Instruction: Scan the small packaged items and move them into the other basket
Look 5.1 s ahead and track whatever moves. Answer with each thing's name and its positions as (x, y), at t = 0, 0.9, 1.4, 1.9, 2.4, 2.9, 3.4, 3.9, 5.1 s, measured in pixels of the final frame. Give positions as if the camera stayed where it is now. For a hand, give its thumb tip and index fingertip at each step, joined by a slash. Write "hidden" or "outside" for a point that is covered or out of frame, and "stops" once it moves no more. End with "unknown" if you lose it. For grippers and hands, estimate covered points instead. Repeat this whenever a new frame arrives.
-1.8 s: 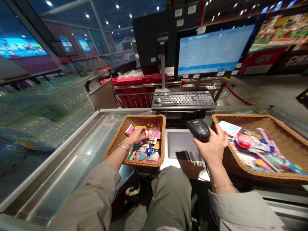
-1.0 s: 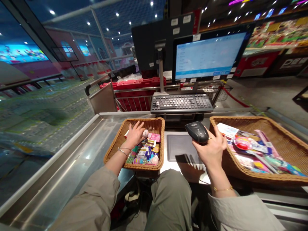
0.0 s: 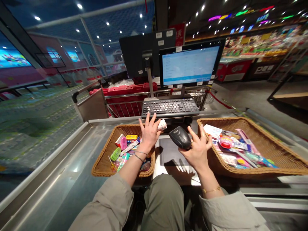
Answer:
black handheld barcode scanner: (180, 137) (179, 139) (179, 139) (179, 139) (191, 136) (218, 133) (246, 134) (272, 140) (236, 132)
small white egg-shaped candy pack: (162, 124) (166, 125) (167, 125) (168, 125) (175, 123) (191, 123) (205, 124) (219, 127) hidden
left hand: (160, 130)/(161, 121) (163, 130)/(165, 121) (163, 130)/(165, 121) (165, 130)/(166, 121) (173, 129)/(174, 119) (189, 129)/(190, 118) (202, 130)/(205, 119) (213, 130)/(220, 122) (194, 137)/(187, 120)
right hand: (181, 144)/(183, 142) (181, 146)/(181, 143) (181, 146)/(181, 143) (181, 146)/(181, 142) (191, 143)/(193, 140) (213, 139)/(224, 128) (236, 139)/(253, 131) (258, 143)/(274, 140) (226, 138)/(238, 131)

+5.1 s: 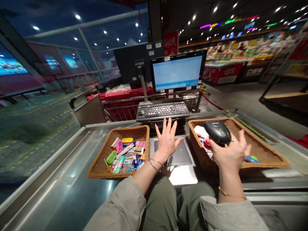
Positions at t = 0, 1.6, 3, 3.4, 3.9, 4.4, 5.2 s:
black handheld barcode scanner: (217, 132) (172, 132) (178, 132) (177, 132) (175, 133) stops
green and pink candy tube: (119, 164) (119, 164) (139, 131) (154, 125) (164, 121) stops
left hand: (183, 137)/(176, 122) (115, 164)/(124, 161) (133, 135)/(135, 130) (148, 130)/(148, 124) (159, 128)/(158, 121) stops
right hand: (209, 137)/(219, 130) (170, 138)/(173, 133) (176, 138)/(179, 136) (177, 138)/(179, 137) (175, 139)/(177, 137) stops

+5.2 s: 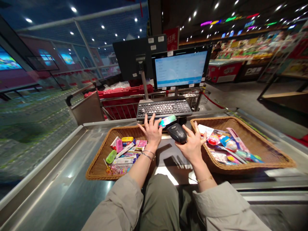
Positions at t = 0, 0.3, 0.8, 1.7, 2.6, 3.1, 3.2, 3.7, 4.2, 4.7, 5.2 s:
black handheld barcode scanner: (177, 133) (176, 134) (178, 133) (258, 129) (223, 122) (166, 127) (161, 129) (152, 136) (151, 137) (151, 137) (158, 133)
green and pink candy tube: (167, 121) (167, 120) (167, 119) (217, 124) (213, 133) stops
long white candy pack with blue end: (126, 150) (126, 150) (126, 150) (126, 150) (126, 150) (126, 150) (126, 150) (126, 150) (127, 144) (130, 133) (146, 124)
left hand: (160, 127)/(161, 120) (160, 126)/(161, 120) (162, 126)/(161, 120) (207, 129)/(209, 122) (183, 131)/(181, 121) (134, 136)/(133, 130) (130, 139)/(129, 132) (126, 152)/(126, 148) (127, 150)/(126, 147) (128, 138)/(128, 134) (143, 128)/(145, 124)
right hand: (177, 140)/(178, 137) (177, 140)/(178, 138) (179, 140)/(180, 137) (246, 133)/(274, 129) (216, 126)/(224, 120) (165, 133)/(168, 131) (160, 135)/(163, 133) (151, 141)/(154, 138) (151, 141)/(153, 140) (149, 142)/(153, 139) (158, 139)/(161, 136)

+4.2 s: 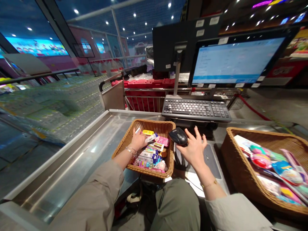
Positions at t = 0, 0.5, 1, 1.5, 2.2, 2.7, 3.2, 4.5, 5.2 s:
black handheld barcode scanner: (178, 137) (178, 137) (189, 134) (194, 135) (196, 136) (220, 136) (306, 151) outside (209, 137)
long white candy pack with blue end: (150, 138) (158, 127) (179, 122) (185, 120) (187, 119) (204, 118) (249, 131) (244, 141) (244, 141)
left hand: (147, 142)/(146, 139) (152, 132)/(152, 128) (171, 125)/(174, 121) (176, 124)/(179, 120) (178, 124)/(180, 119) (195, 123)/(196, 118) (237, 130)/(238, 127) (223, 139)/(226, 130) (152, 139)/(155, 134)
right hand: (177, 141)/(180, 140) (177, 142)/(180, 140) (189, 141)/(191, 139) (193, 142)/(195, 141) (194, 143)/(196, 141) (216, 143)/(220, 140) (290, 154)/outside (285, 154)/(303, 150) (206, 143)/(210, 140)

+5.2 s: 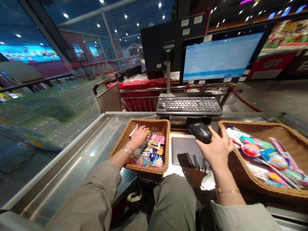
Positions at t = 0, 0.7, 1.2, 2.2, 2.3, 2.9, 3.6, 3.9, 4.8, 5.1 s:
black handheld barcode scanner: (200, 132) (193, 133) (194, 133) (195, 133) (195, 134) (192, 136) (188, 137) (188, 138) (225, 135) (254, 136)
long white and gold candy pack: (154, 144) (154, 144) (153, 142) (160, 122) (165, 121) (178, 121) (178, 123) (179, 123) (196, 120) (211, 122)
left hand: (148, 138)/(151, 134) (144, 143)/(148, 142) (145, 142)/(148, 138) (151, 127)/(154, 120) (155, 127)/(158, 119) (168, 127)/(171, 119) unknown
right hand: (197, 137)/(202, 134) (190, 138)/(195, 134) (191, 138)/(195, 135) (193, 140)/(197, 139) (193, 141)/(197, 140) (193, 142)/(195, 142) (191, 144)/(192, 142) (191, 144)/(191, 143) (220, 141)/(228, 133) (243, 142)/(266, 131)

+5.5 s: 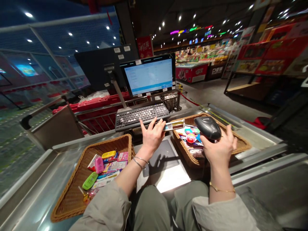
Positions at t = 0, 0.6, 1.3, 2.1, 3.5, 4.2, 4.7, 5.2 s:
black handheld barcode scanner: (208, 128) (231, 131) (209, 128) (157, 139) (150, 144) (150, 144) (149, 145) (148, 146)
long white and gold candy pack: (175, 124) (190, 126) (187, 128) stops
flat pink candy box: (123, 157) (123, 157) (123, 157) (123, 157) (123, 157) (118, 150) (123, 142) (131, 142)
left hand: (164, 130)/(167, 122) (188, 124)/(189, 116) (167, 133)/(168, 127) (117, 155)/(118, 148) (127, 167)/(127, 157) (114, 156)/(116, 146) (121, 149)/(118, 138) (129, 148)/(126, 138)
right hand: (200, 134)/(211, 126) (221, 134)/(230, 132) (202, 134)/(208, 130) (154, 146)/(159, 136) (148, 151)/(151, 142) (149, 151)/(151, 143) (148, 152)/(150, 146) (148, 153)/(149, 149)

